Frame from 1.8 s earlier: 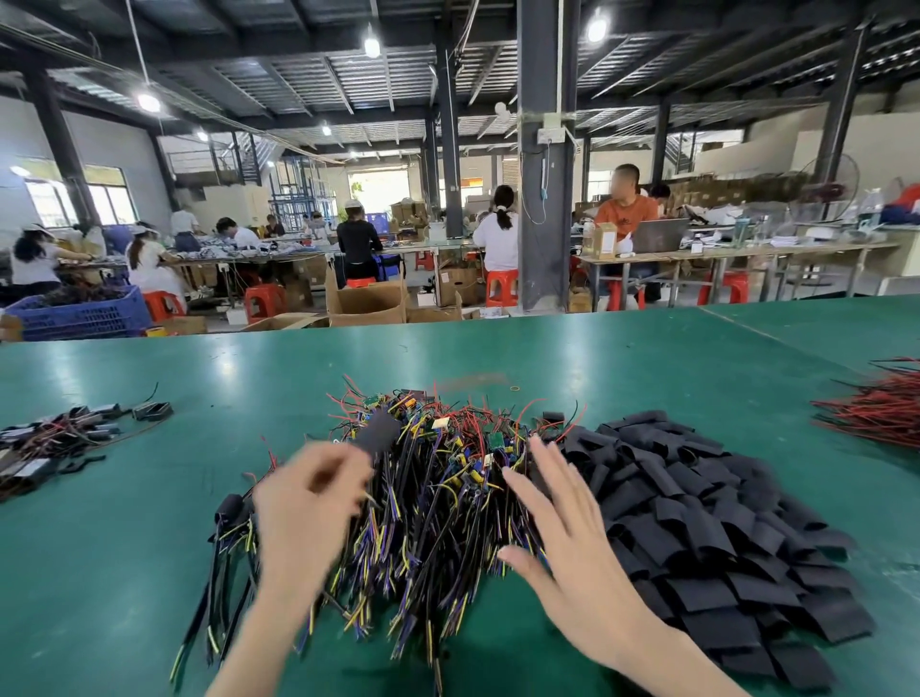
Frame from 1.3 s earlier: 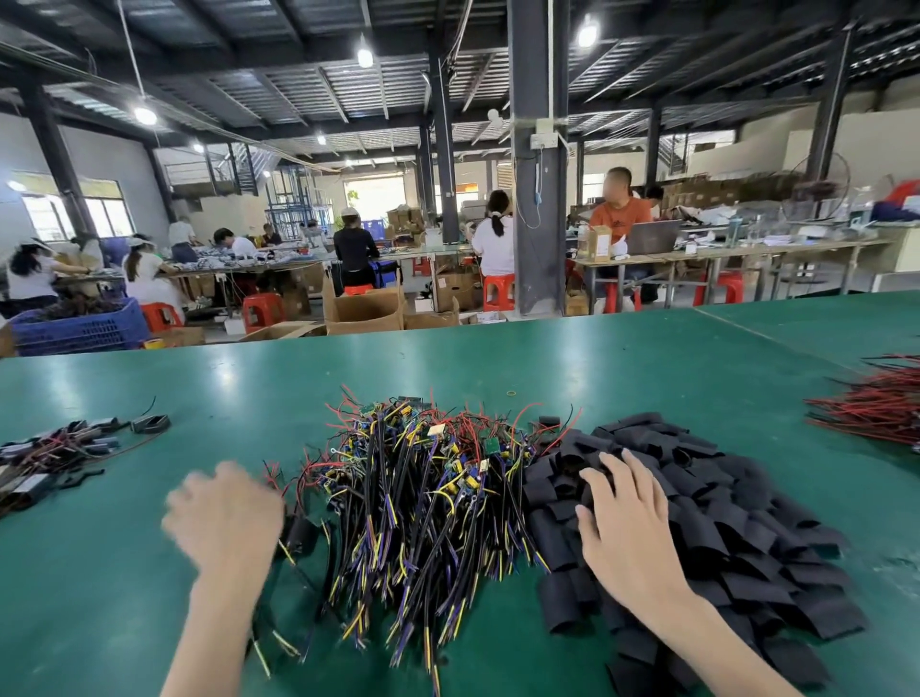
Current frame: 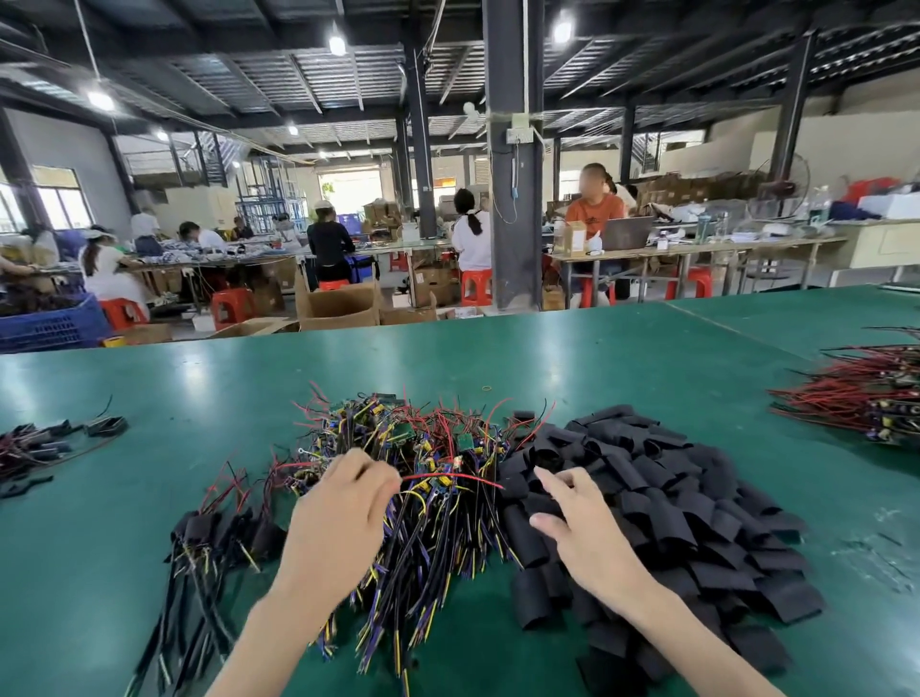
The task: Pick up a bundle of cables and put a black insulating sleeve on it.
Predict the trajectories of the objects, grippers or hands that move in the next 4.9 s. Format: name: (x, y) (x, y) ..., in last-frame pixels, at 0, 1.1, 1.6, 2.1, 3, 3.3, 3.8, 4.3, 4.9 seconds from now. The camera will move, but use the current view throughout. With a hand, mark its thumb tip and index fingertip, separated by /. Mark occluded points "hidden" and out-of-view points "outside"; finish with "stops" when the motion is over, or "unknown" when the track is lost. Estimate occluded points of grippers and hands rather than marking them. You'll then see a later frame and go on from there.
multicolored cable bundle with circuit board: (402, 481) (418, 511) (449, 538) (457, 545) (415, 510) (212, 555) hidden hidden hidden
black insulating sleeve: (545, 506) (538, 496) (488, 533) (488, 534) (436, 489) (202, 482) (204, 511) stops
multicolored cable bundle with circuit board: hidden hidden hidden hidden hidden hidden hidden (330, 349) (364, 408)
left hand: (389, 477)/(392, 489) (407, 513)/(412, 517) (450, 545)/(457, 522) (459, 553)/(454, 547) (420, 513)/(410, 495) (204, 499)/(200, 494) (312, 381)/(313, 412) (323, 330)/(328, 314) (376, 371)/(376, 377)
right hand: (533, 506)/(533, 459) (518, 514)/(512, 464) (491, 561)/(471, 503) (485, 548)/(464, 498) (465, 552)/(461, 471) (516, 526)/(513, 460) (559, 534)/(561, 479) (574, 511)/(574, 467) (507, 533)/(518, 518)

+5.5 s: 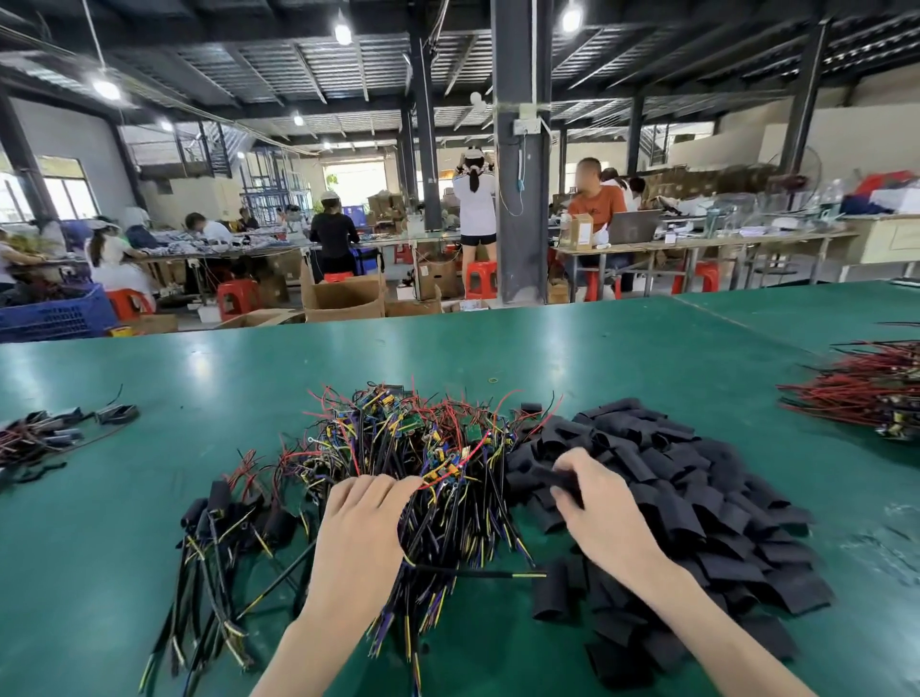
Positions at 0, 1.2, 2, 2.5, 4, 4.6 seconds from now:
multicolored cable bundle with circuit board: (407, 500) (441, 522) (461, 535) (451, 545) (464, 534) (467, 545)
black insulating sleeve: (561, 481) (559, 494) (491, 532) (518, 530) (504, 528) (500, 542)
left hand: (377, 527)/(414, 486) (431, 522)/(449, 516) (468, 541)/(475, 532) (458, 559)/(464, 519) (457, 527)/(455, 546) (464, 537)/(459, 546)
right hand: (557, 486)/(556, 474) (540, 509)/(543, 421) (510, 568)/(459, 490) (503, 540)/(485, 466) (497, 544)/(471, 486) (484, 562)/(471, 490)

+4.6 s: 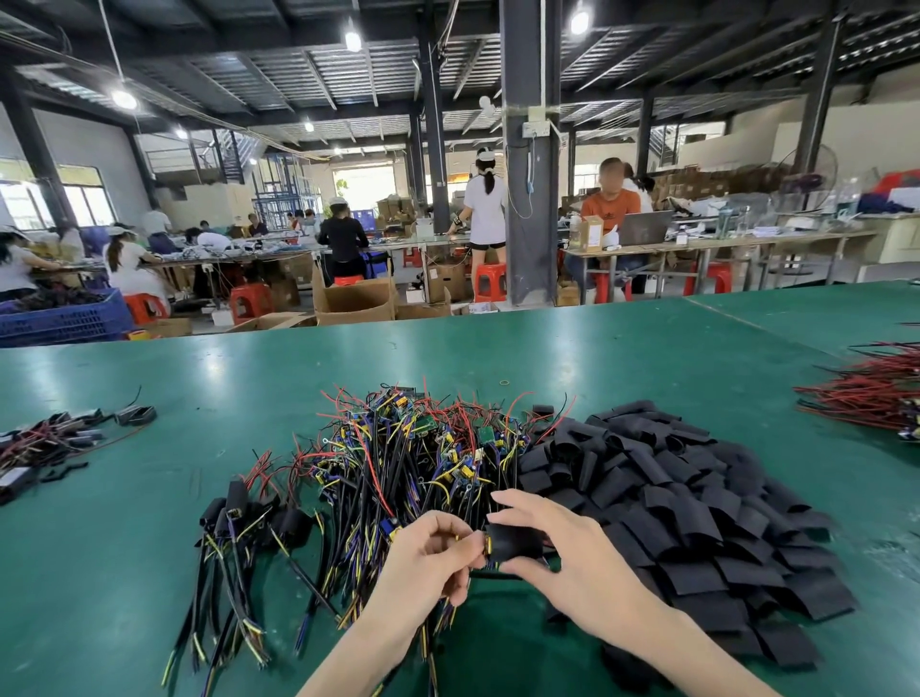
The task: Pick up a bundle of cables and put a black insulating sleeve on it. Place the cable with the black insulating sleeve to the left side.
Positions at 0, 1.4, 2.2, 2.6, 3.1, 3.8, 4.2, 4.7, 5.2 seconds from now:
multicolored cable bundle with circuit board: hidden (428, 518) (390, 521) (326, 531) (417, 502) (444, 521) stops
black insulating sleeve: hidden hidden hidden hidden (609, 489) (538, 513) (538, 520) stops
left hand: (478, 538)/(474, 548) (384, 464)/(391, 511) (369, 484)/(387, 484) (382, 502)/(398, 475) (382, 537)/(431, 489) (458, 513)/(465, 513) (458, 512)/(464, 513) (455, 521)/(462, 517) (449, 518)/(458, 515)
right hand: (499, 564)/(486, 491) (536, 508)/(537, 536) (476, 622)/(488, 625) (618, 518)/(655, 521) (587, 493)/(611, 480) (523, 526)/(522, 491) (526, 537)/(520, 509) (528, 536)/(523, 498) (525, 547)/(514, 505)

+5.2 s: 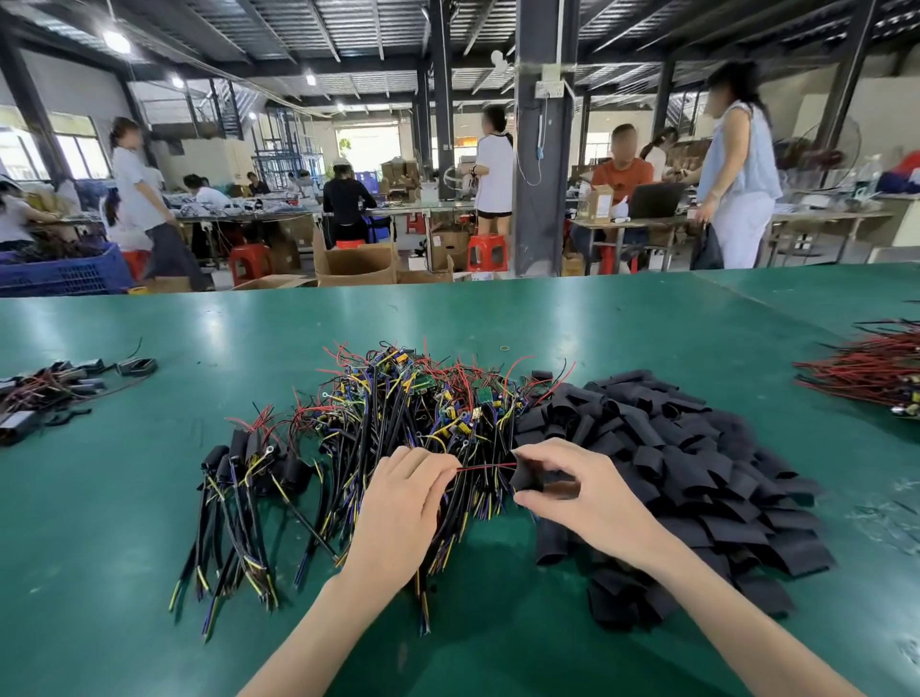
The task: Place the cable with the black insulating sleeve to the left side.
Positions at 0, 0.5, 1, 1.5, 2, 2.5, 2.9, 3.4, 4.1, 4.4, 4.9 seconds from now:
multicolored cable bundle with circuit board: (438, 476) (440, 478) (463, 495) (440, 481) (462, 479) (466, 479) (472, 490) (470, 488) (243, 457) (248, 507) hidden
black insulating sleeve: (529, 476) (529, 485) (502, 490) (528, 468) (506, 482) (508, 482) (513, 489) (503, 492) (266, 383) (242, 431) hidden
left hand: (444, 469)/(453, 467) (419, 481)/(451, 468) (480, 500)/(488, 454) (469, 498)/(458, 474) (465, 487)/(481, 465) (471, 483)/(482, 463) (468, 497)/(478, 468) (472, 496)/(481, 478) (242, 410)/(244, 393) (266, 466)/(249, 448) (389, 344)/(367, 360)
right hand: (517, 498)/(508, 458) (519, 507)/(506, 478) (494, 502)/(487, 467) (517, 479)/(513, 443) (502, 493)/(487, 443) (501, 492)/(492, 446) (504, 496)/(493, 459) (491, 504)/(482, 463) (504, 483)/(515, 414) (514, 486)/(517, 422) (584, 466)/(591, 429)

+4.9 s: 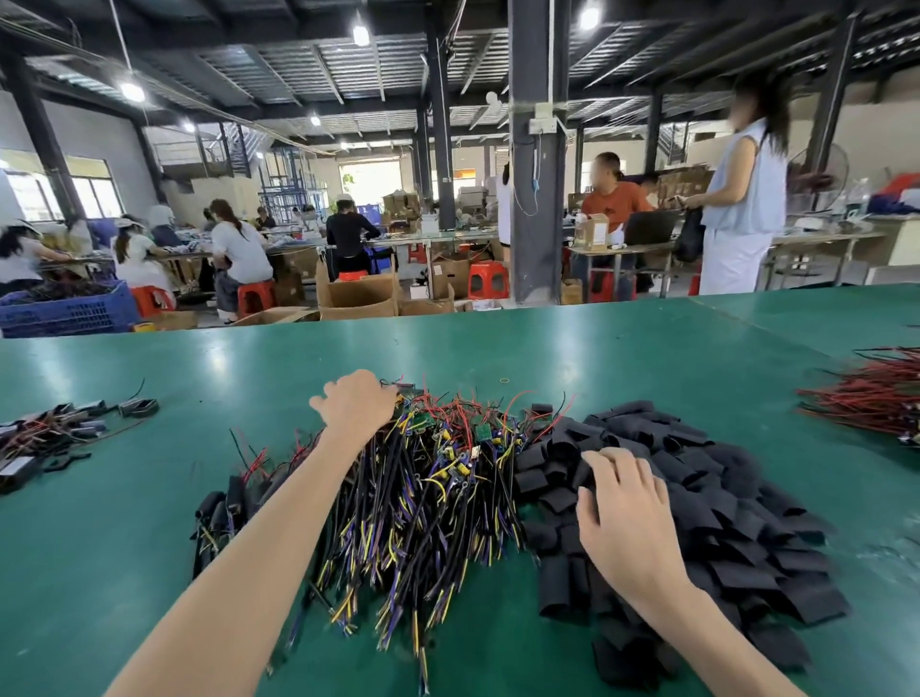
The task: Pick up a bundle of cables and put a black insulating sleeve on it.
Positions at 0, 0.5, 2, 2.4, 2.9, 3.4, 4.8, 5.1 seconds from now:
multicolored cable bundle with circuit board: hidden (384, 406) (404, 492) (412, 496) (418, 499) (468, 533) (466, 543) (460, 545)
black insulating sleeve: hidden hidden (562, 512) (558, 504) (563, 498) (507, 528) (506, 544) (498, 541)
left hand: (387, 384)/(366, 400) (397, 360)/(394, 377) (399, 489)/(402, 478) (407, 496)/(409, 479) (415, 500)/(418, 482) (470, 541)/(490, 516) (473, 539)/(476, 552) (471, 539)/(472, 550)
right hand: (586, 507)/(592, 469) (613, 484)/(617, 453) (533, 531)/(540, 488) (528, 526)/(541, 485) (531, 519)/(541, 484) (494, 566)/(493, 510) (490, 566)/(477, 514) (483, 570)/(470, 501)

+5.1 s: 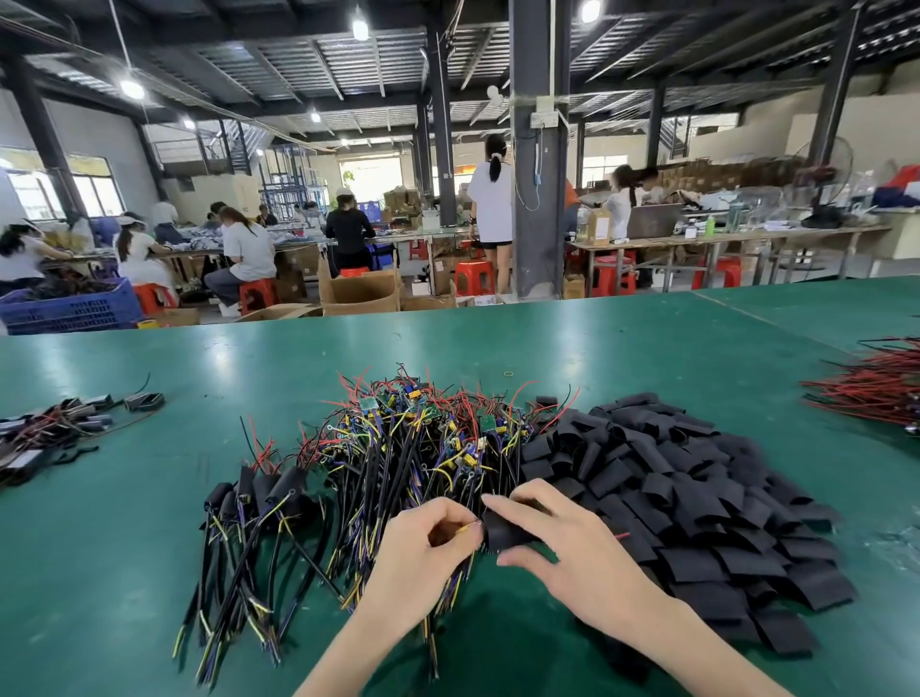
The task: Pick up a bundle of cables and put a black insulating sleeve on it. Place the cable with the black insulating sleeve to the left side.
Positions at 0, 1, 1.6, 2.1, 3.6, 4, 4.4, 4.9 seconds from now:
multicolored cable bundle with circuit board: hidden hidden (382, 329) (402, 461) (442, 527) (449, 534) (428, 561) (448, 527)
black insulating sleeve: hidden hidden (549, 516) (551, 505) (542, 492) (505, 524) (518, 524) (522, 517)
left hand: (479, 525)/(481, 536) (380, 389)/(361, 415) (387, 297)/(384, 304) (381, 482)/(411, 465) (465, 517)/(473, 517) (483, 527)/(491, 533) (458, 584)/(459, 529) (459, 542)/(458, 523)
right hand: (491, 556)/(478, 488) (597, 500)/(599, 468) (533, 518)/(524, 486) (538, 506)/(533, 478) (528, 503)/(525, 473) (498, 555)/(492, 515) (507, 538)/(498, 501) (510, 548)/(521, 509)

